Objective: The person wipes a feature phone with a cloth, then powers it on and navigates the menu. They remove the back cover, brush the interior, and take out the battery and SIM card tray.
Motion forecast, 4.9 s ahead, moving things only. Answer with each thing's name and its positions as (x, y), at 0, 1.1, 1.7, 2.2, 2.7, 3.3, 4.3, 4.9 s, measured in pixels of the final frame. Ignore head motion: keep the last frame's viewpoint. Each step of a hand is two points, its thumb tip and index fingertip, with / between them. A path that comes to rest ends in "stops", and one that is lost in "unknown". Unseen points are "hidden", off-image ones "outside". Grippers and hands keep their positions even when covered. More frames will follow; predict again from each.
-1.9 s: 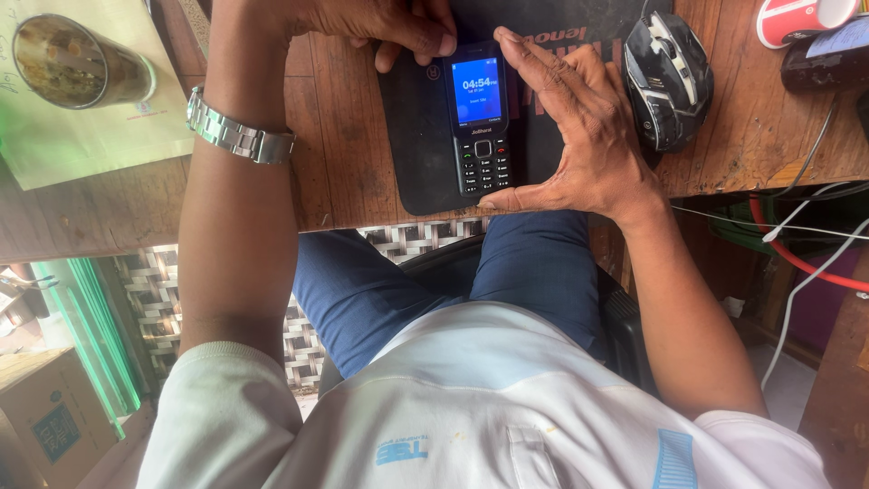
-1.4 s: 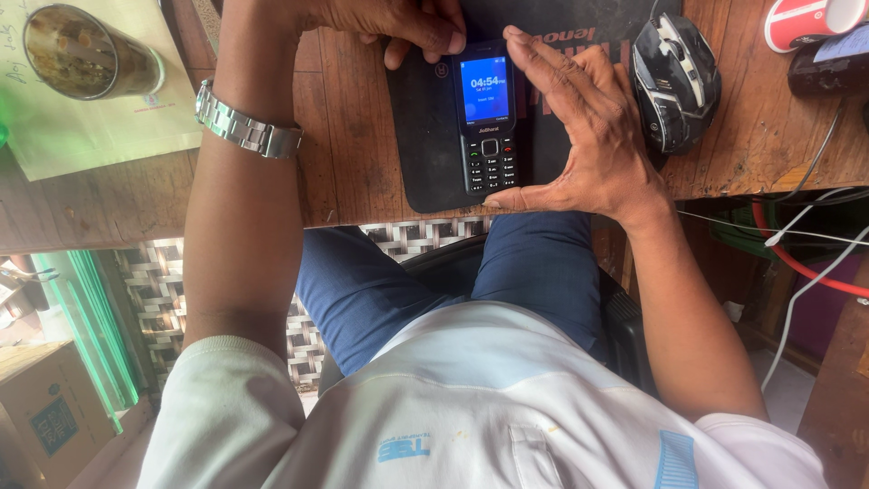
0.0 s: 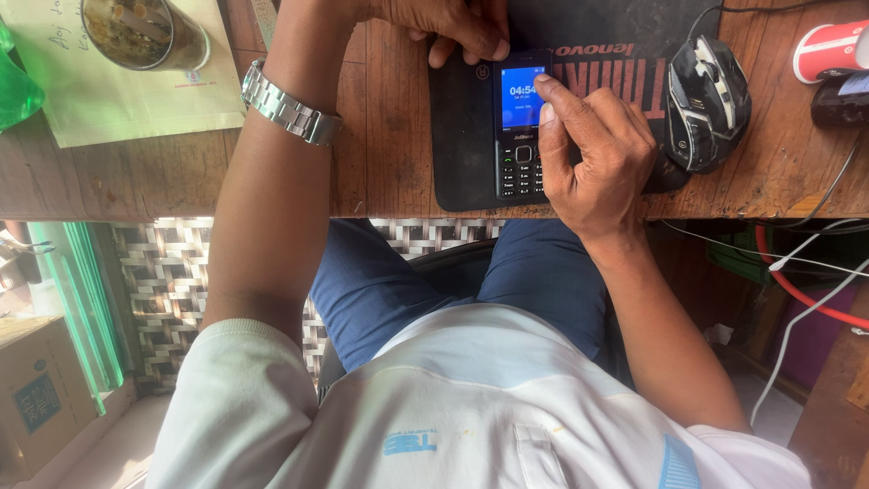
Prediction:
right hand: (547, 107)/(540, 80) (573, 131)/(559, 117) (555, 172)/(544, 154) (579, 171)/(569, 149) (556, 186)/(545, 166) (557, 182)/(545, 164) (549, 183)/(536, 162) (559, 188)/(546, 169)

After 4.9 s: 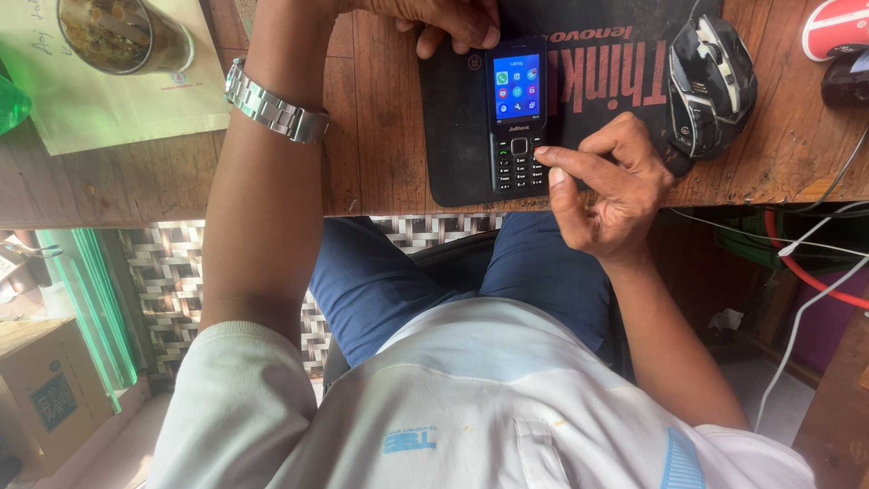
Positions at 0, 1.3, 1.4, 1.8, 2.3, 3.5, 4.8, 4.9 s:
black feature phone: (519, 118) (509, 115) (511, 111) (525, 89) (512, 78) (484, 68) (494, 118) (493, 116)
left hand: (489, 30)/(485, 33) (490, 23)/(481, 28) (485, 19)/(475, 21) (533, 98)/(497, 15) (521, 131)/(462, 11) (486, 119)/outside (491, 164)/(449, 174) (495, 165)/(451, 181)
right hand: (559, 172)/(545, 153) (466, 168)/(545, 138) (475, 161)/(546, 131) (518, 133)/(553, 108) (504, 154)/(537, 106) (522, 151)/(556, 82) (522, 87)/(545, 43) (528, 87)/(548, 48)

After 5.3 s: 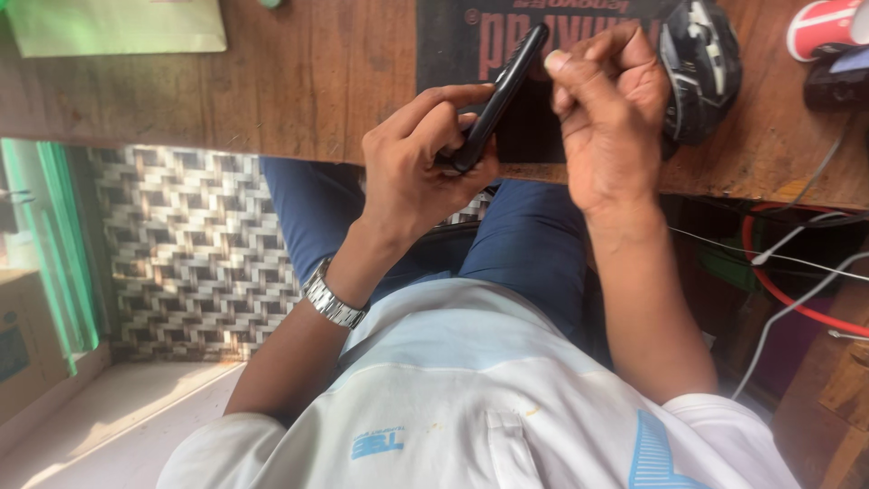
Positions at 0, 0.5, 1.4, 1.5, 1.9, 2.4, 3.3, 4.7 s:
black feature phone: (500, 98) (505, 106) (506, 101) (508, 102) (480, 91) (526, 48) (523, 51) (516, 83)
black phone back cover: hidden hidden hidden hidden (483, 92) (501, 77) (532, 50) (515, 98)
left hand: (488, 136)/(443, 153) (499, 156)/(458, 161) (490, 144)/(462, 145) (490, 147)/(475, 134) (469, 101)/(436, 86) (498, 21)/outside (509, 60)/outside (499, 85)/(523, 22)
right hand: (558, 61)/(593, 59) (564, 65)/(596, 44) (548, 88)/(549, 62) (549, 90)/(549, 64) (521, 114)/(561, 48) (531, 98)/(556, 58) (539, 77)/(528, 45) (534, 107)/(566, 66)

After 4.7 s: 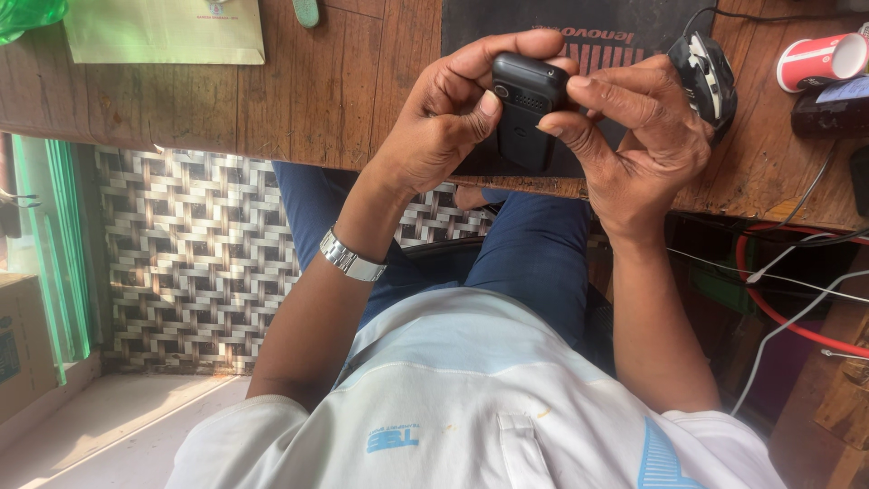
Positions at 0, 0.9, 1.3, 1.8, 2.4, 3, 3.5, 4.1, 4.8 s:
black feature phone: (527, 106) (515, 67) (524, 60) (533, 62) (566, 74) (518, 111) (516, 116) (531, 121) (539, 122)
black phone back cover: (525, 120) (518, 67) (531, 60) hidden hidden (522, 111) (525, 113) (537, 122) (544, 123)
left hand: (511, 107)/(535, 52) (485, 55)/outside (509, 67)/outside (511, 69)/outside (565, 150)/(542, 77) (537, 106)/(525, 16) (520, 128)/(516, 35) (535, 129)/(532, 36) (542, 124)/(534, 39)
right hand: (543, 129)/(574, 93) (503, 144)/(537, 69) (524, 138)/(546, 70) (601, 92)/(573, 75) (595, 63)/(593, 13) (532, 76)/(544, 17) (541, 80)/(554, 30) (548, 77)/(548, 36) (547, 79)/(551, 49)

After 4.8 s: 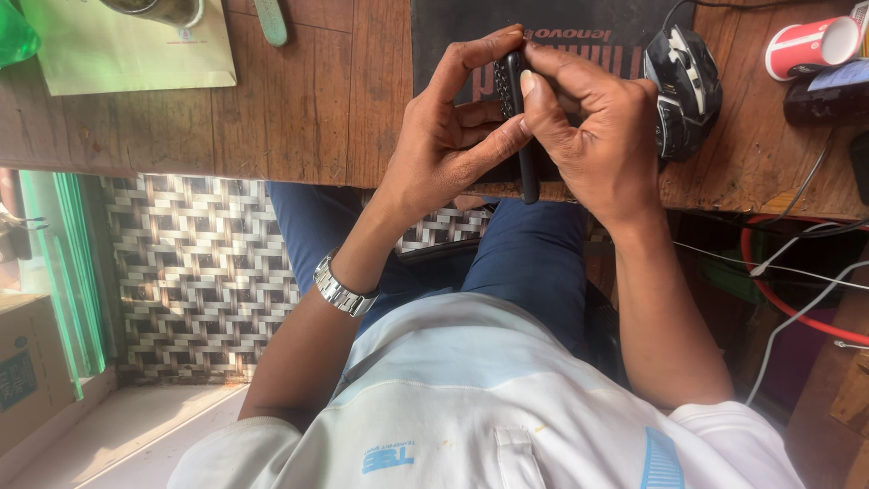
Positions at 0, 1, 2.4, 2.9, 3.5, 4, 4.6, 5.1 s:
black feature phone: (521, 125) (518, 123) (506, 133) (507, 134) (499, 122) (492, 103) stops
black phone back cover: (527, 125) (524, 123) (510, 132) (511, 134) (506, 122) (497, 101) stops
left hand: (525, 126)/(511, 40) (521, 118)/(507, 44) (495, 91)/(496, 71) (493, 94)/(490, 79) (481, 71)/(484, 48) (469, 67)/(465, 31) (468, 70)/(466, 40) (469, 70)/(466, 39)
right hand: (526, 81)/(529, 50) (524, 81)/(518, 43) (514, 140)/(512, 78) (520, 180)/(514, 95) (529, 178)/(523, 125) (537, 174)/(531, 146) (529, 173)/(526, 148) (525, 175)/(525, 148)

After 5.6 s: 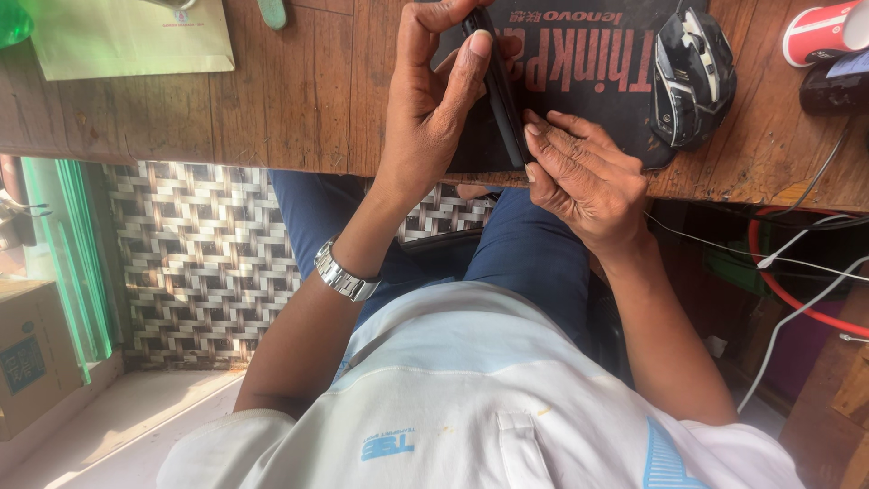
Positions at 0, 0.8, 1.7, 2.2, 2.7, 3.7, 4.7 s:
black feature phone: (498, 90) (493, 92) (493, 90) (496, 91) (494, 89) (475, 85) (480, 88)
black phone back cover: (505, 88) (502, 91) (502, 89) (504, 89) (509, 87) (533, 64) (533, 70)
left hand: (479, 56)/(477, 24) (476, 54)/(468, 25) (466, 51)/(459, 15) (466, 51)/(466, 19) (467, 50)/(466, 25) (458, 46)/(455, 22) (471, 46)/(481, 19)
right hand: (523, 163)/(527, 134) (518, 162)/(517, 145) (514, 178)/(531, 123) (522, 166)/(530, 124) (534, 158)/(533, 121) (578, 122)/(579, 101) (571, 127)/(575, 107)

